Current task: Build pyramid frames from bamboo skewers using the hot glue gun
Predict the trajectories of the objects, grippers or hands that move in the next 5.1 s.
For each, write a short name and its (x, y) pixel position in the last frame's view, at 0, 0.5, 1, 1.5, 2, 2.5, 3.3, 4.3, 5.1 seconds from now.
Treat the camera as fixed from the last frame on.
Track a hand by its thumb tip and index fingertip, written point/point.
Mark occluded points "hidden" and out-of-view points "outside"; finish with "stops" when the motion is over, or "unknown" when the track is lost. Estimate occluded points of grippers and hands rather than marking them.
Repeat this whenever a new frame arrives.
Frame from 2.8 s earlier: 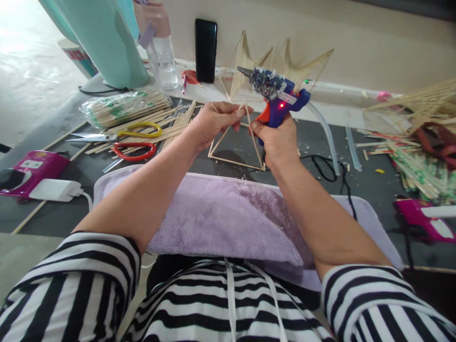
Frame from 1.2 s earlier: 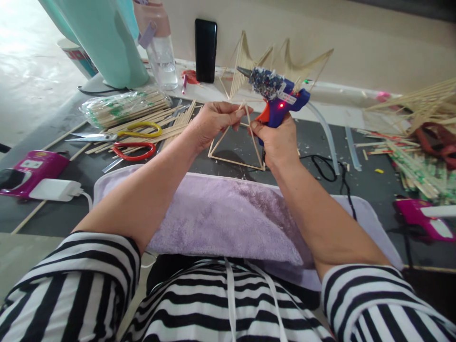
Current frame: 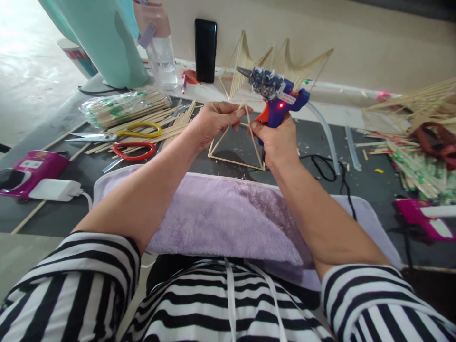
blue hot glue gun: (279, 94) (279, 94) (279, 94) (280, 94) (284, 90) (358, 50) (278, 91) (274, 94) (273, 95)
left hand: (246, 111)/(244, 118) (244, 113)/(240, 115) (245, 112)/(241, 115) (246, 111)/(244, 114) (246, 111)/(245, 109) (236, 96)/(236, 99) (244, 110)/(242, 107) stops
right hand: (251, 117)/(258, 112) (251, 116)/(258, 112) (252, 116)/(259, 113) (251, 115)/(257, 113) (255, 112)/(260, 109) (305, 76)/(310, 69) (253, 113)/(262, 111) (250, 117)/(258, 112) (250, 117)/(258, 114)

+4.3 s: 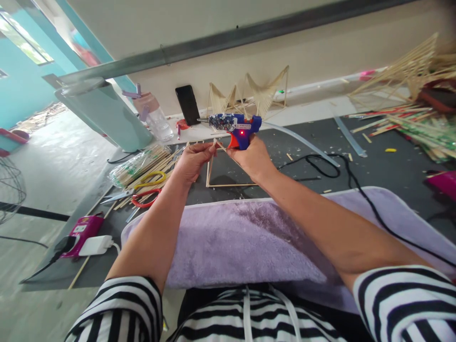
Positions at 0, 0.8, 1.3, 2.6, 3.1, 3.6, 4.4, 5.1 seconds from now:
blue hot glue gun: (239, 126) (239, 127) (239, 127) (262, 94) (254, 114) (251, 125) (253, 118) (291, 68)
right hand: (227, 149)/(232, 142) (227, 149)/(233, 144) (227, 149)/(233, 143) (243, 124)/(251, 112) (251, 142)/(253, 133) (250, 140)/(253, 136) (250, 142)/(253, 135) (273, 92)/(277, 88)

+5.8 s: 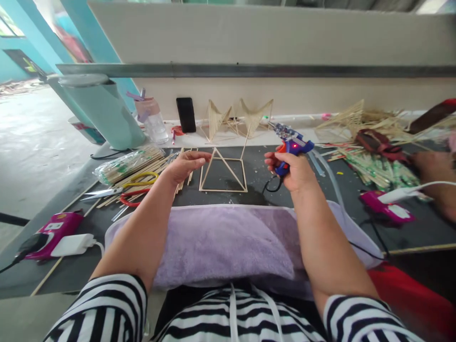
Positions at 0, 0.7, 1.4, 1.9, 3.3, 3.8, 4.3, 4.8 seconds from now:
blue hot glue gun: (292, 144) (277, 145) (272, 142) (284, 158) (299, 157) stops
purple towel: (239, 245) (239, 245) (239, 245) (239, 245) (233, 242) (253, 241) (260, 234) (253, 232)
left hand: (208, 160)/(212, 156) (201, 156)/(199, 154) (178, 176)/(176, 177) (166, 189)/(167, 189) (170, 198)/(168, 197) (167, 205)/(163, 207) (172, 196)/(170, 197) (144, 194)/(142, 197)
right hand: (276, 155)/(278, 150) (268, 150)/(268, 150) (260, 153)/(262, 149) (272, 167)/(274, 163) (328, 171)/(326, 169) (329, 200)/(334, 198) (317, 184)/(332, 190) (263, 213)/(272, 217)

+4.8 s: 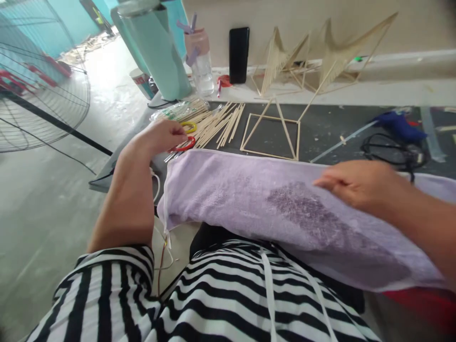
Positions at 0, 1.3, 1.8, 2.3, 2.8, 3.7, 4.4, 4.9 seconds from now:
bamboo skewer: hidden hidden (228, 104) outside (358, 62) (289, 114) (285, 120) (284, 121)
left hand: (187, 140)/(185, 144) (225, 133)/(222, 135) (229, 106)/(229, 111) (298, 108)/(297, 103) (234, 134)/(235, 137) (238, 138)/(237, 140) (249, 127)/(246, 126) (237, 129)/(232, 125)
right hand: (315, 183)/(324, 191) (228, 195)/(220, 190) (232, 192)/(219, 186) (332, 74)/(310, 90) (336, 91)/(329, 92) (297, 135)/(298, 136) (293, 138)/(297, 133) (295, 138)/(295, 129)

